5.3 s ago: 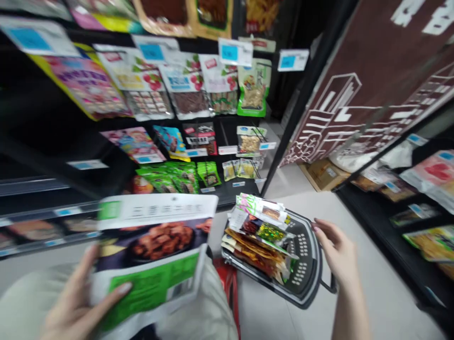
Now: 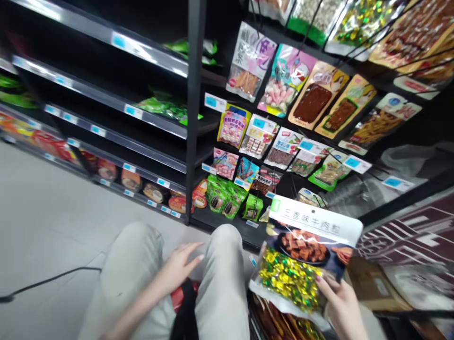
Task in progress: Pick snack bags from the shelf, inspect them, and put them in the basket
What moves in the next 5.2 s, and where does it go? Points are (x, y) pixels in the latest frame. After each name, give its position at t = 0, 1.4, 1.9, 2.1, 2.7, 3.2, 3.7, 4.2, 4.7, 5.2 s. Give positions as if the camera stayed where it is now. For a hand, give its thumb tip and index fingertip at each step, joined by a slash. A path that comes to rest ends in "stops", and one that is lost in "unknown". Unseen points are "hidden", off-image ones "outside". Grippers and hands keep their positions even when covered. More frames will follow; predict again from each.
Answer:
white beef cube snack bag with green label: (304, 258) (180, 228) (191, 229) (198, 231) (168, 221) (165, 218) hidden hidden hidden hidden
white beef cube snack bag with green label: hidden (303, 294) (263, 270) (245, 259) (186, 224) (190, 229) stops
left hand: (200, 256)/(204, 243) (168, 238)/(178, 230) (178, 233)/(179, 225) (181, 232)/(164, 217) (158, 232)/(176, 232) (169, 230)/(177, 230) (181, 239)/(183, 234) stops
right hand: (315, 277)/(311, 267) (301, 309)/(298, 301) unknown

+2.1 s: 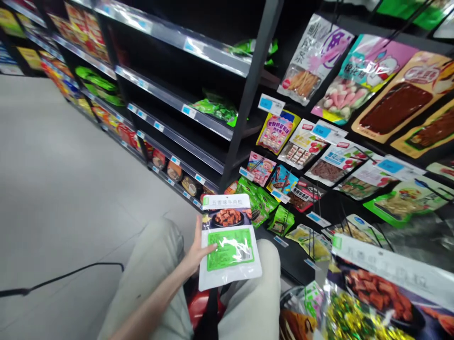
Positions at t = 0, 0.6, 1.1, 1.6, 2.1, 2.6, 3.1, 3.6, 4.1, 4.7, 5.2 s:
white beef cube snack bag with green label: (228, 240) (202, 222) (199, 217) hidden hidden hidden hidden hidden hidden hidden hidden
white beef cube snack bag with green label: (281, 295) (223, 234) (224, 239) (225, 236) stops
left hand: (217, 242)/(201, 219) (195, 236)/(210, 238) (205, 236)/(211, 236) (214, 249)/(215, 241) stops

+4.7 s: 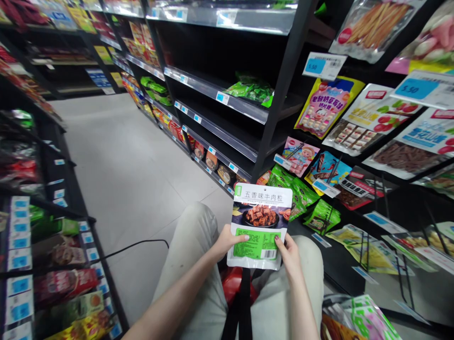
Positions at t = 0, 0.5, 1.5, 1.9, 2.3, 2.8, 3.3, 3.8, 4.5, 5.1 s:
white beef cube snack bag with green label: hidden hidden hidden hidden (229, 202) (232, 206) (222, 203) hidden hidden (280, 212)
white beef cube snack bag with green label: (260, 227) (260, 226) (260, 226) (260, 226) (258, 227) (251, 216) (248, 215) (254, 228) (255, 229) (241, 216)
left hand: (248, 238)/(248, 231) (248, 238)/(249, 230) (248, 238)/(248, 230) (248, 239)/(249, 230) (246, 230)/(245, 224) (241, 225)/(244, 223) (240, 223)/(239, 220) (238, 230)/(241, 222) (239, 231)/(241, 222) (231, 215)/(215, 198)
right hand: (276, 238)/(275, 232) (275, 237)/(275, 232) (275, 238)/(274, 232) (276, 238)/(274, 231) (271, 241)/(275, 232) (252, 243)/(251, 223) (239, 248)/(236, 234) (283, 236)/(279, 232) (272, 242)/(270, 232) (280, 238)/(290, 230)

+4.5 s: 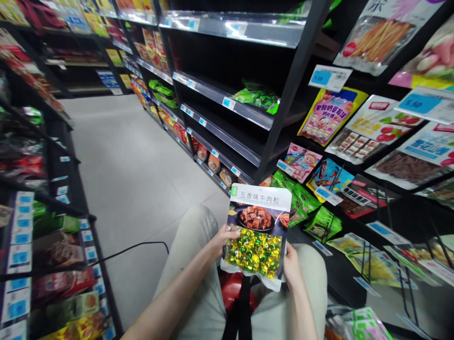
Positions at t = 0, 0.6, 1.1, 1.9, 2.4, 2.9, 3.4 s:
white beef cube snack bag with green label: hidden (282, 218) (258, 228) (252, 229) (253, 231) (252, 231) (266, 240)
white beef cube snack bag with green label: (257, 234) (243, 220) (238, 214) hidden hidden hidden hidden
left hand: (240, 235)/(243, 226) (234, 219)/(217, 201) (245, 229)/(248, 225) (239, 226)/(239, 217) (240, 227)/(241, 217) (240, 227)/(241, 218) (246, 239)/(243, 233)
right hand: (273, 248)/(272, 238) (282, 245)/(292, 237) (250, 251)/(250, 234) (274, 241)/(274, 242) (273, 243)/(272, 245) (273, 242)/(271, 243) (295, 234)/(313, 216)

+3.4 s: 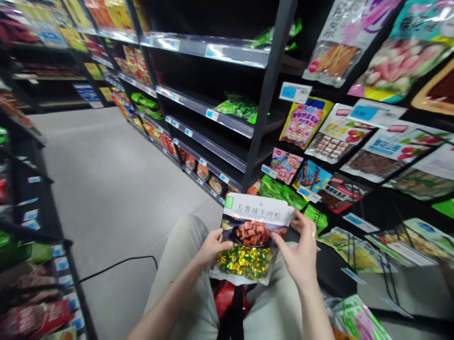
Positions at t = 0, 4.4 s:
left hand: (233, 242)/(231, 236) (298, 319)/(284, 301)

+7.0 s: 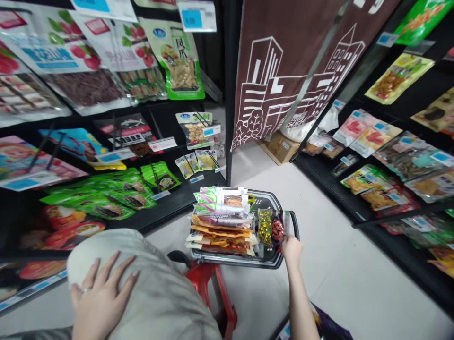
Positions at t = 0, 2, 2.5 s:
white beef cube snack bag with green label: (274, 228) (258, 226) (260, 228)
right hand: (287, 236)/(285, 238) (256, 237)/(258, 237) (252, 242)/(256, 244)

